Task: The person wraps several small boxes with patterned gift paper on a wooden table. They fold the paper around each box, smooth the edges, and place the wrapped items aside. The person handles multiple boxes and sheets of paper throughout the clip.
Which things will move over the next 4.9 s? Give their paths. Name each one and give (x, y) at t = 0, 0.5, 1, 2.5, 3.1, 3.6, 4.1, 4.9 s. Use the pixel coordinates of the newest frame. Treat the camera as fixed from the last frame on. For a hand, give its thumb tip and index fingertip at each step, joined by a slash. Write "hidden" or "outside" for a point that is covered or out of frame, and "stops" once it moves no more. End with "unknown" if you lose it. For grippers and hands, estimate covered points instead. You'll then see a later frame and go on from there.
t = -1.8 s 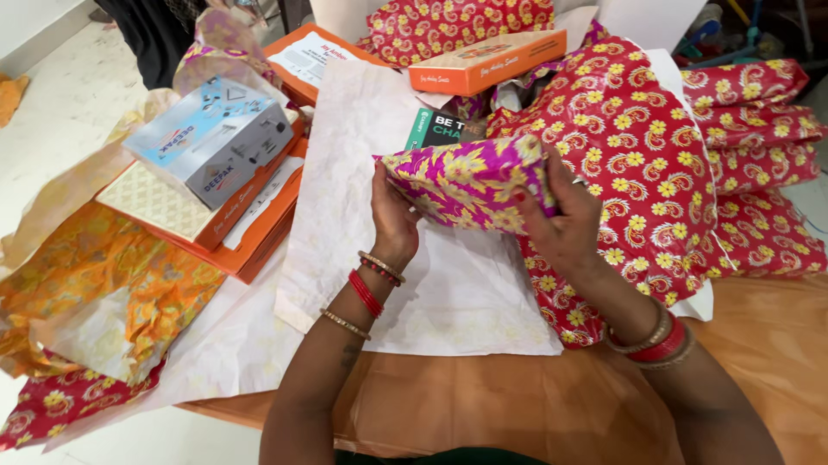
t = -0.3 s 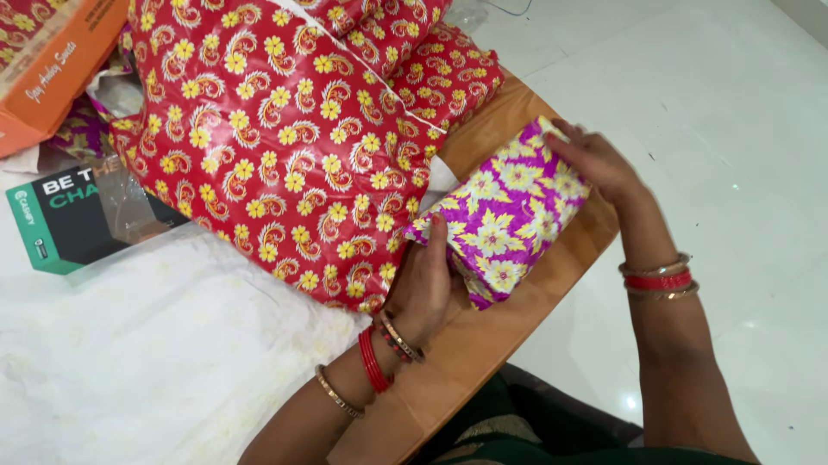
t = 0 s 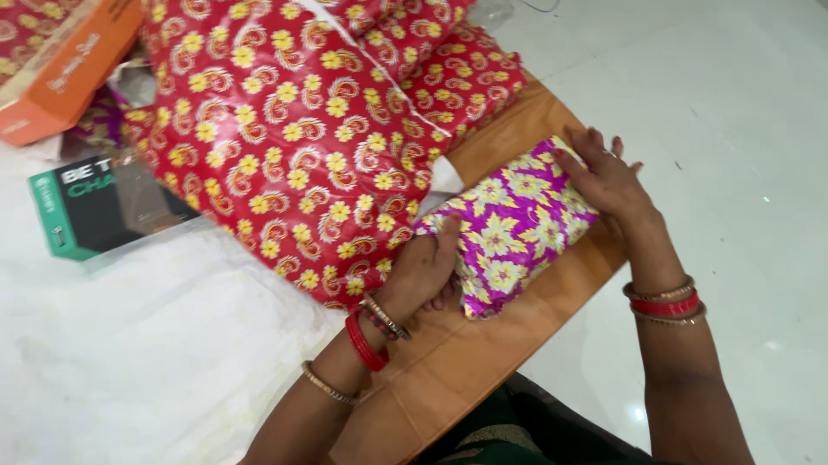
purple floral wrapped gift: (517, 227) (453, 271) stops
red paisley wrapping paper sheet: (298, 142) (298, 142) (153, 180) (182, 350) (244, 363) (150, 375) (193, 375) (173, 367)
left hand: (455, 222)/(448, 283) (393, 277)/(361, 230) (167, 265)/(130, 237) (239, 323)/(212, 298) (222, 315)/(209, 305) (104, 289)/(83, 265) (294, 367)/(279, 301) (93, 245)/outside
right hand: (556, 158)/(571, 130) (459, 145)/(472, 83) (311, 178)/(340, 153) (276, 360)/(226, 331) (403, 386)/(358, 382) (425, 383)/(372, 371) (349, 436)/(272, 427) (204, 279)/(174, 247)

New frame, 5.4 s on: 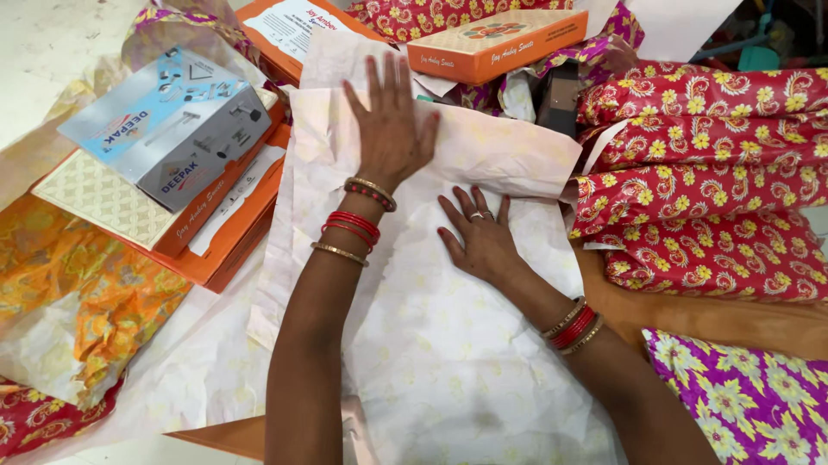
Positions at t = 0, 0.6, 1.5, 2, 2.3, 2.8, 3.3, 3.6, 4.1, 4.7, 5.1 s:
red paisley wrapping paper sheet: (453, 278) (471, 317) (472, 316) (460, 326) (455, 312) (455, 312) (458, 301) (445, 304) (420, 315) (396, 325) (392, 311)
black and green Cashify box: (429, 142) (429, 142) (464, 140) (469, 188) (473, 229) (452, 246) (452, 238) (447, 238) (445, 242) (432, 241) (414, 211)
left hand: (434, 112)/(396, 57) (467, 171)/(458, 161) (430, 166)/(425, 115) unknown
right hand: (443, 232)/(444, 196) (442, 236)/(449, 208) (445, 235)/(450, 208) (453, 223)/(469, 182) (512, 161)/(493, 173) (516, 160)/(526, 147) (473, 189)/(494, 155) (494, 151)/(566, 118) (471, 157)/(511, 93) (479, 139)/(481, 125) (471, 194)/(474, 184)

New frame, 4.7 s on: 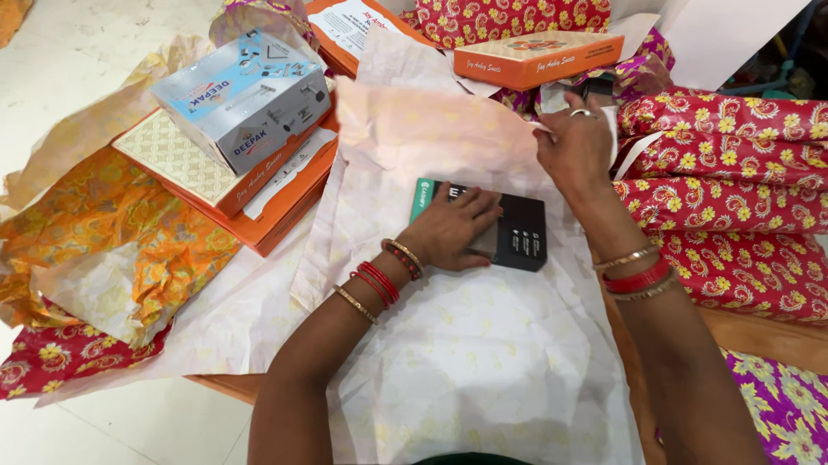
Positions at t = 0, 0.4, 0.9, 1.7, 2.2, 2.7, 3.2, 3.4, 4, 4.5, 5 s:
red paisley wrapping paper sheet: (466, 284) (467, 268) (460, 261) (445, 276) (436, 261) (449, 254) (457, 252) (461, 253) (464, 247) (461, 265) (462, 206)
black and green Cashify box: (481, 225) (467, 195) hidden hidden hidden hidden hidden hidden hidden hidden hidden
left hand: (486, 263)/(497, 204) (458, 224)/(467, 172) (434, 214)/(442, 170) (471, 192)/(462, 154) (441, 177)/(433, 144) (443, 176)/(432, 141) (454, 188)/(451, 157) (453, 187)/(450, 157) (486, 362)/(488, 325) (515, 349)/(506, 335) (515, 158)/(511, 155)
right hand: (535, 136)/(538, 122) (524, 185)/(527, 176) (514, 246)/(515, 243) (456, 201)/(464, 156) (461, 192)/(471, 157) (444, 222)/(468, 165) (444, 221)/(471, 168) (446, 223)/(474, 167) (450, 222)/(478, 166) (473, 207)/(472, 169) (560, 145)/(505, 171)

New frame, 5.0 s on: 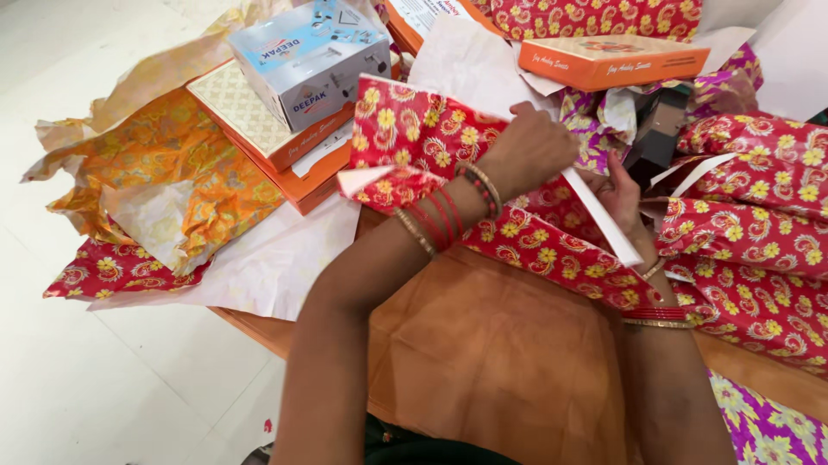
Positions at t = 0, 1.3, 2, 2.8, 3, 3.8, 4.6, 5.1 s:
red paisley wrapping paper sheet: (498, 187) (497, 166) (502, 167) (505, 169) (510, 169) (488, 202) (480, 221) (491, 237)
left hand: (563, 153)/(559, 149) (505, 176)/(505, 139) (476, 181)/(470, 140) (495, 203)/(489, 164) (494, 205)/(489, 168) (509, 255)/(520, 232) (478, 253)/(486, 224) (524, 284)/(553, 257)
right hand: (614, 147)/(550, 167) (518, 180)/(533, 149) (532, 166)/(561, 128) (539, 141)/(570, 110) (541, 123)/(570, 104) (566, 286)/(541, 260) (483, 210)/(470, 186) (523, 219)/(502, 233)

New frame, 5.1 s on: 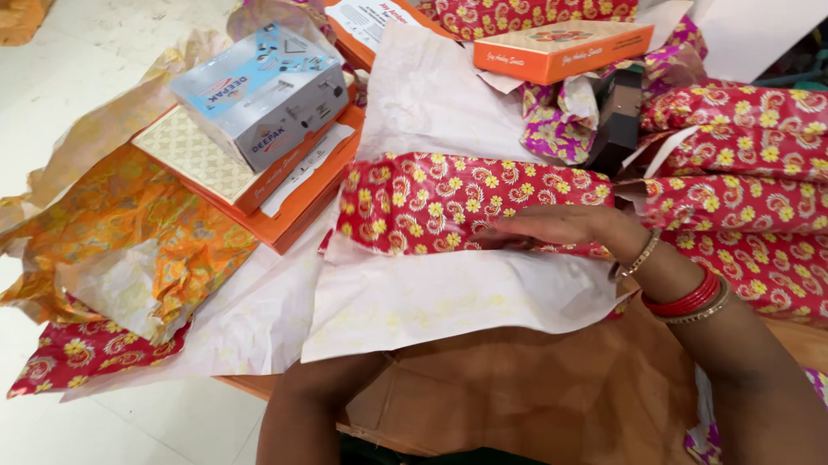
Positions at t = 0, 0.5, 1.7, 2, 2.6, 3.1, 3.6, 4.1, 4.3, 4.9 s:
red paisley wrapping paper sheet: (466, 245) (502, 227) (479, 168) (485, 176) (484, 170) (480, 178) (482, 176) (475, 184) (472, 195) (472, 197)
left hand: (507, 286)/(529, 255) (527, 274)/(562, 244) (471, 220)/(471, 177) (430, 185)/(417, 153) (492, 220)/(491, 173) (482, 168)/(460, 154) (476, 164)/(454, 151) (468, 189)/(454, 157) (461, 198)/(450, 170) (453, 195)/(447, 166)
right hand: (493, 224)/(476, 238) (566, 182)/(535, 217) (603, 196)/(583, 202) (599, 198)/(580, 206) (598, 201)/(583, 208) (582, 214)/(617, 172) (485, 234)/(508, 150) (492, 222)/(512, 155) (505, 231)/(518, 166) (594, 210)/(610, 148)

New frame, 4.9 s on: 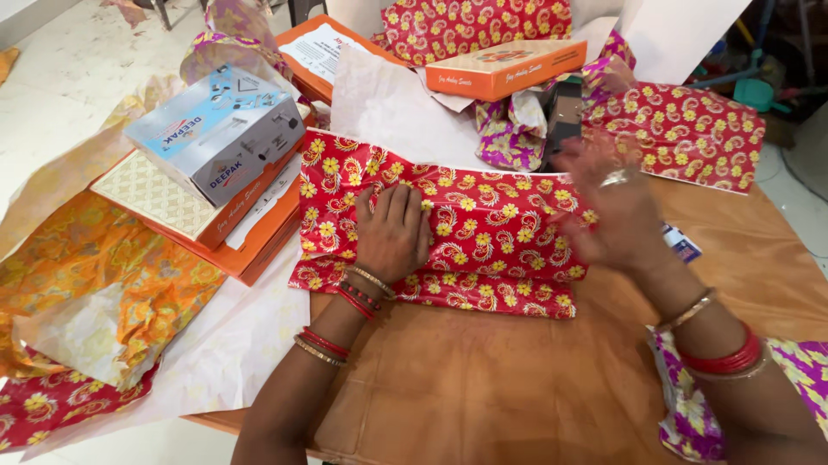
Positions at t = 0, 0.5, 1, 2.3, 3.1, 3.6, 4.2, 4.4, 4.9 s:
red paisley wrapping paper sheet: (442, 217) (442, 229) (447, 242) (452, 232) (448, 218) (450, 230) (454, 239) (460, 234) (452, 232)
left hand: (425, 216)/(417, 189) (396, 221)/(386, 190) (418, 235)/(400, 187) (444, 253)/(444, 242) (388, 202)/(401, 197) (407, 223)/(407, 208) (431, 196)/(436, 209) (422, 180)/(427, 207) (404, 157)/(398, 162)
right hand: (558, 222)/(565, 163) (458, 260)/(464, 201) (471, 265)/(485, 234) (527, 187)/(490, 197) (474, 222)/(470, 212) (472, 249)/(474, 190) (452, 236)/(461, 194) (448, 245)/(451, 210) (441, 249)/(434, 242)

